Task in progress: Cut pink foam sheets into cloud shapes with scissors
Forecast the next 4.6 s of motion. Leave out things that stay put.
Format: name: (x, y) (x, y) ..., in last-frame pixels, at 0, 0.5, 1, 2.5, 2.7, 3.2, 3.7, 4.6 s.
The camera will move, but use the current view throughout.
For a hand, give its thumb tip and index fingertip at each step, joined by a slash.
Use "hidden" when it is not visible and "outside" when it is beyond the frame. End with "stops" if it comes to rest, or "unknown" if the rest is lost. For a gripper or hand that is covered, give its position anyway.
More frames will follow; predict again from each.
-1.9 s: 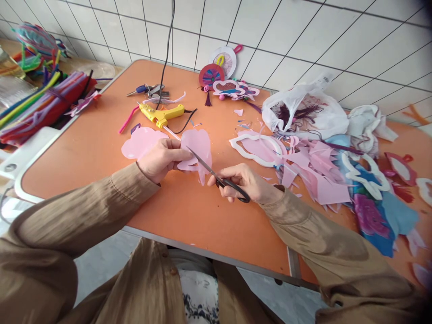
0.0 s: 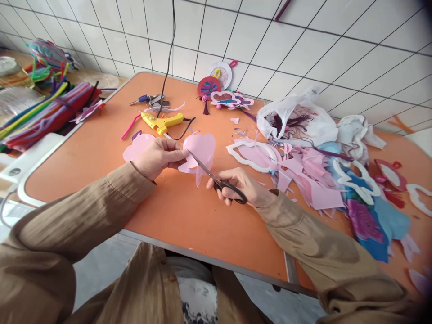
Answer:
black-handled scissors: (215, 179) (213, 189) (190, 201) (198, 199) (198, 199) (198, 199) (199, 199) (214, 192)
pink foam cloud cutout with pointed tails: (199, 152) (179, 135) (186, 134) (194, 147) (198, 152) (202, 145) (199, 141) (191, 140)
left hand: (194, 152)/(188, 157) (170, 133)/(168, 134) (178, 146)/(175, 147) (192, 156)/(187, 154) (192, 157)/(189, 155) (187, 153)/(187, 152) (184, 150)/(179, 148) (190, 151)/(187, 147)
right hand: (219, 192)/(209, 190) (204, 203)/(200, 185) (202, 200)/(196, 196) (203, 207)/(199, 198) (203, 207)/(198, 198) (205, 206)/(198, 198) (202, 209)/(199, 196) (210, 209)/(202, 177)

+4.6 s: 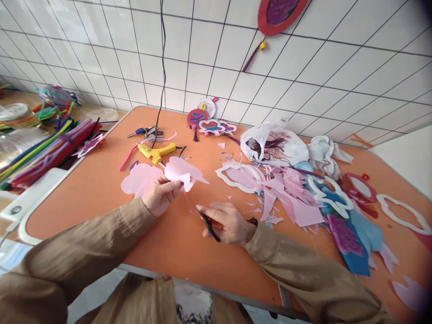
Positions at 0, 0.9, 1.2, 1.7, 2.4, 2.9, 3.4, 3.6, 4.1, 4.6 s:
black-handled scissors: (205, 220) (209, 198) (212, 194) (214, 200) (228, 169) (244, 177) (236, 195) (236, 195) (232, 197) (229, 196)
pink foam cloud cutout with pointed tails: (184, 172) (178, 173) (181, 173) (177, 175) (201, 185) (214, 185) (207, 173) stops
left hand: (183, 182)/(181, 178) (188, 182)/(181, 176) (185, 183)/(183, 176) (176, 183)/(175, 178) (201, 199)/(202, 192) (203, 170)/(199, 170) (202, 162)/(199, 165) (201, 162)/(199, 164) (204, 164)/(200, 165) (202, 165)/(199, 167)
right hand: (203, 237)/(194, 206) (208, 215)/(198, 202) (211, 209)/(203, 199) (212, 222)/(207, 208) (221, 177)/(221, 169) (247, 197)/(229, 179) (250, 209)/(229, 205) (246, 206)/(229, 205) (234, 207)/(220, 206) (231, 207)/(220, 205)

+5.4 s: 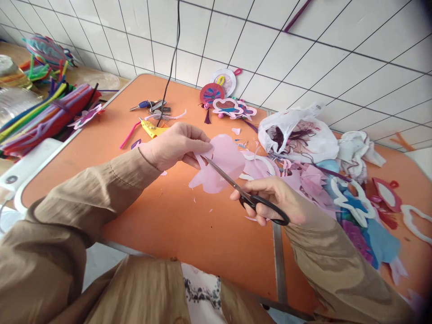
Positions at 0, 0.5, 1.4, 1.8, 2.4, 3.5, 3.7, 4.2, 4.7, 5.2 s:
pink foam cloud cutout with pointed tails: (220, 163) (220, 163) (221, 167) (221, 168) (221, 170) (218, 169) (220, 170) stops

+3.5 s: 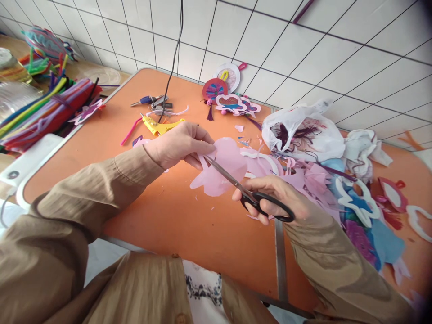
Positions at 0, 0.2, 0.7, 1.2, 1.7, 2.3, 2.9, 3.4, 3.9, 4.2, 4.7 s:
pink foam cloud cutout with pointed tails: (221, 167) (223, 167) (223, 170) (223, 170) (222, 170) (223, 168) (222, 165) (222, 167) (220, 163) (221, 158) (214, 144)
left hand: (215, 151)/(217, 154) (215, 152)/(217, 154) (215, 153)/(216, 155) (215, 153)/(216, 155) (215, 153)/(216, 155) (213, 152)/(215, 154) (214, 150)/(216, 152) (214, 150)/(216, 153) (214, 150)/(215, 152) (214, 147)/(216, 149) (206, 150)/(201, 148)
right hand: (257, 204)/(235, 201) (256, 204)/(235, 199) (252, 207)/(233, 201) (249, 206)/(233, 199) (246, 205)/(231, 198) (245, 203)/(232, 199) (247, 199)/(232, 200) (242, 203)/(232, 199) (241, 206)/(231, 200) (237, 221)/(229, 206) (241, 224)/(225, 202)

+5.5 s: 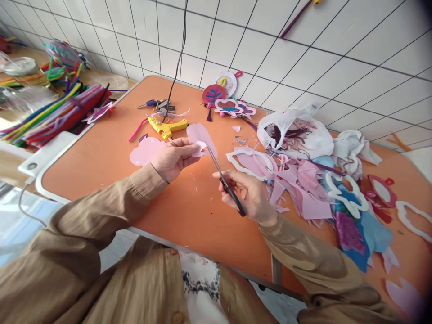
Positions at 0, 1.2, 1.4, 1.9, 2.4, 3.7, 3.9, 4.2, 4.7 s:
black-handled scissors: (223, 178) (224, 170) (224, 170) (225, 169) (226, 169) (232, 165) (235, 166) (243, 158) (245, 154)
pink foam cloud cutout with pointed tails: (201, 141) (199, 135) (199, 134) (199, 133) (199, 133) (206, 141) (206, 141) (213, 150) (218, 190)
left hand: (202, 147)/(195, 145) (206, 147)/(200, 135) (206, 147)/(200, 134) (205, 148)/(200, 134) (205, 146)/(201, 133) (199, 145)/(200, 130) (199, 145)/(200, 129) (204, 157)/(207, 139) (210, 185)/(220, 172)
right hand: (216, 194)/(211, 177) (229, 175)/(222, 166) (230, 174)/(224, 165) (231, 173)/(224, 166) (229, 172)/(226, 166) (228, 173)/(224, 163) (227, 176)/(223, 164) (231, 169)/(237, 153) (231, 170)/(235, 156)

